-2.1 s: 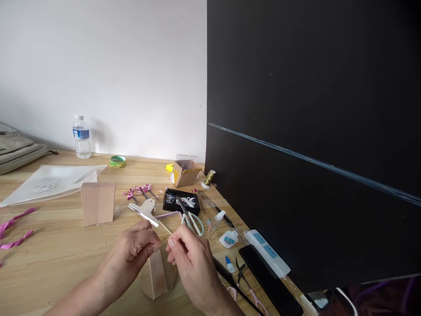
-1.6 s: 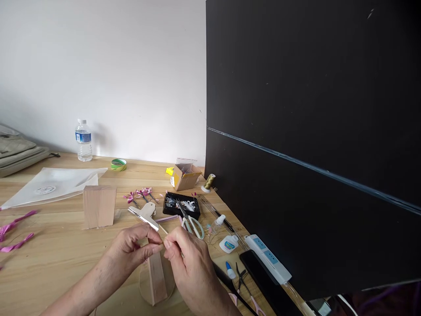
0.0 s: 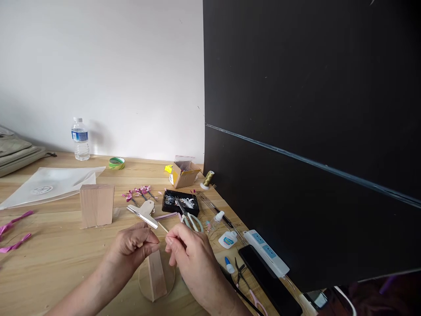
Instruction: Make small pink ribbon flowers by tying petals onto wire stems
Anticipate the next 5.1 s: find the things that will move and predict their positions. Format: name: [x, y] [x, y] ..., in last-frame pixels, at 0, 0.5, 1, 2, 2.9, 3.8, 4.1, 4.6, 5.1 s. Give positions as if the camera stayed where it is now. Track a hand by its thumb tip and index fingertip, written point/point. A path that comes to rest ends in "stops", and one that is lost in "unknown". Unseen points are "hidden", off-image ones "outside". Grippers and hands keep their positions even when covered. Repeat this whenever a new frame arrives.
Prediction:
pink ribbon flower on wire stem: [160, 244] [134, 266] [162, 247] [132, 265] [160, 242] hidden hidden [136, 263] [147, 244]
left hand: [164, 243]/[156, 258] [162, 246]/[151, 257] [156, 241]/[155, 260] [163, 242]/[151, 254] [161, 240]/[158, 253] [157, 243]/[157, 260] [155, 242]/[163, 250] [163, 239]/[154, 251] [162, 243]/[157, 259]
right hand: [174, 236]/[170, 248] [168, 249]/[154, 249] [169, 242]/[168, 254] [166, 246]/[155, 251] [169, 239]/[166, 249] [171, 243]/[168, 255] [169, 242]/[168, 246] [180, 242]/[170, 239] [171, 243]/[165, 258]

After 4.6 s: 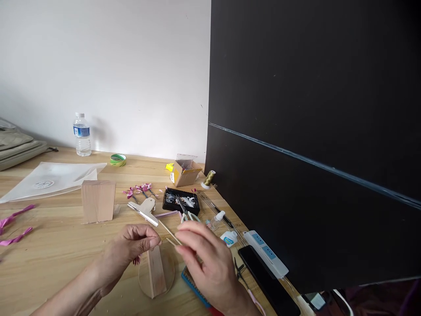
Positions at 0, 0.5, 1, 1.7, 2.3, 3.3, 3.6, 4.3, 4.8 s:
pink ribbon flower on wire stem: [136, 260] [148, 241] [163, 242] [132, 265] [164, 242] hidden hidden hidden [163, 245]
left hand: [164, 236]/[155, 248] [163, 240]/[158, 257] [160, 239]/[165, 246] [164, 241]/[154, 253] [159, 238]/[165, 247] [157, 241]/[164, 252] [163, 237]/[157, 250] [158, 241]/[164, 252] [164, 242]/[159, 254]
right hand: [181, 240]/[172, 237] [171, 241]/[166, 256] [169, 240]/[168, 248] [166, 243]/[164, 254] [168, 242]/[170, 252] [165, 241]/[167, 249] [175, 244]/[168, 238] [165, 243]/[167, 249] [168, 245]/[166, 253]

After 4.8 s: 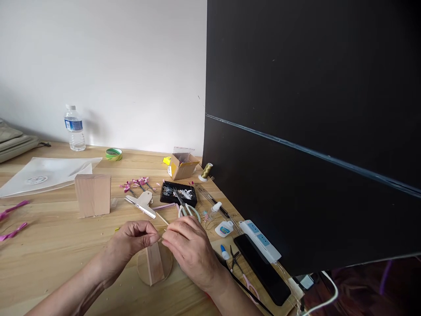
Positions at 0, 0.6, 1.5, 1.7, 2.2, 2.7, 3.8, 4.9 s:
pink ribbon flower on wire stem: [160, 236] hidden hidden hidden hidden [161, 238] [153, 204] [133, 197]
left hand: [161, 233]/[156, 245] [153, 228]/[154, 241] [154, 229]/[155, 242] [160, 231]/[154, 245] [156, 235]/[160, 248] [159, 232]/[155, 246] [142, 217]/[144, 212] [140, 207]/[141, 222]
right hand: [165, 236]/[163, 243] [171, 231]/[168, 229] [175, 237]/[172, 236] [169, 235]/[164, 239] [164, 238]/[168, 245] [167, 236]/[164, 243] [178, 223]/[177, 234] unknown

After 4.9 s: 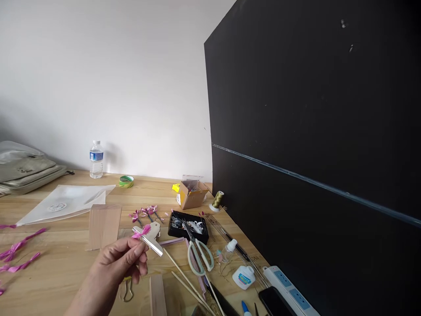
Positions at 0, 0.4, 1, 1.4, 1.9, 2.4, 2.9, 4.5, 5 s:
pink ribbon flower on wire stem: [142, 232] [147, 248] [157, 267] [162, 263] [157, 260] [149, 256] [150, 255] [135, 232] [143, 237]
left hand: [148, 243]/[147, 261] [149, 262]/[147, 269] [150, 283]/[154, 258] [154, 291]/[151, 272] [147, 264]/[146, 267] [153, 268]/[147, 264] [154, 259]/[152, 261] [132, 239]/[131, 251] [141, 244]/[142, 255]

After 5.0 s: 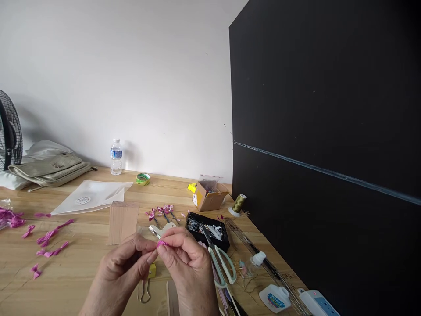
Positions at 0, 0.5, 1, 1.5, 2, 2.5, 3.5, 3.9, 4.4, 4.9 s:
pink ribbon flower on wire stem: [162, 243] [161, 242] [163, 243] [162, 243] [163, 243] [184, 233] [168, 242] [163, 243] [160, 248] [161, 242]
left hand: [160, 251]/[160, 263] [156, 248]/[154, 265] [160, 251]/[157, 260] [159, 250]/[153, 269] [156, 252]/[154, 270] [159, 255]/[154, 271] [159, 256]/[157, 255] [159, 256]/[155, 261] [162, 253]/[149, 268] [153, 250]/[152, 265]
right hand: [157, 244]/[156, 248] [172, 232]/[170, 232] [157, 244]/[155, 246] [169, 234]/[168, 237] [156, 246]/[155, 247] [176, 233]/[175, 239] [162, 242]/[161, 249] [155, 244]/[155, 250] [163, 238]/[161, 244] [156, 242]/[155, 244]

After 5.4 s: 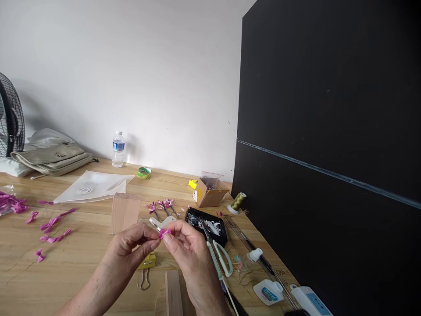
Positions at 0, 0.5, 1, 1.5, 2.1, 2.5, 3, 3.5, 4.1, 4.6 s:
pink ribbon flower on wire stem: [165, 233] [164, 236] [163, 236] [163, 237] [164, 235] [162, 231] [163, 234] [165, 236] [163, 234] [158, 226]
left hand: [158, 239]/[161, 247] [161, 241]/[159, 253] [162, 239]/[158, 253] [159, 241]/[162, 252] [160, 237]/[161, 247] [161, 236]/[158, 247] [163, 236]/[160, 248] [162, 241]/[160, 253] [164, 235]/[158, 249] [157, 229]/[150, 243]

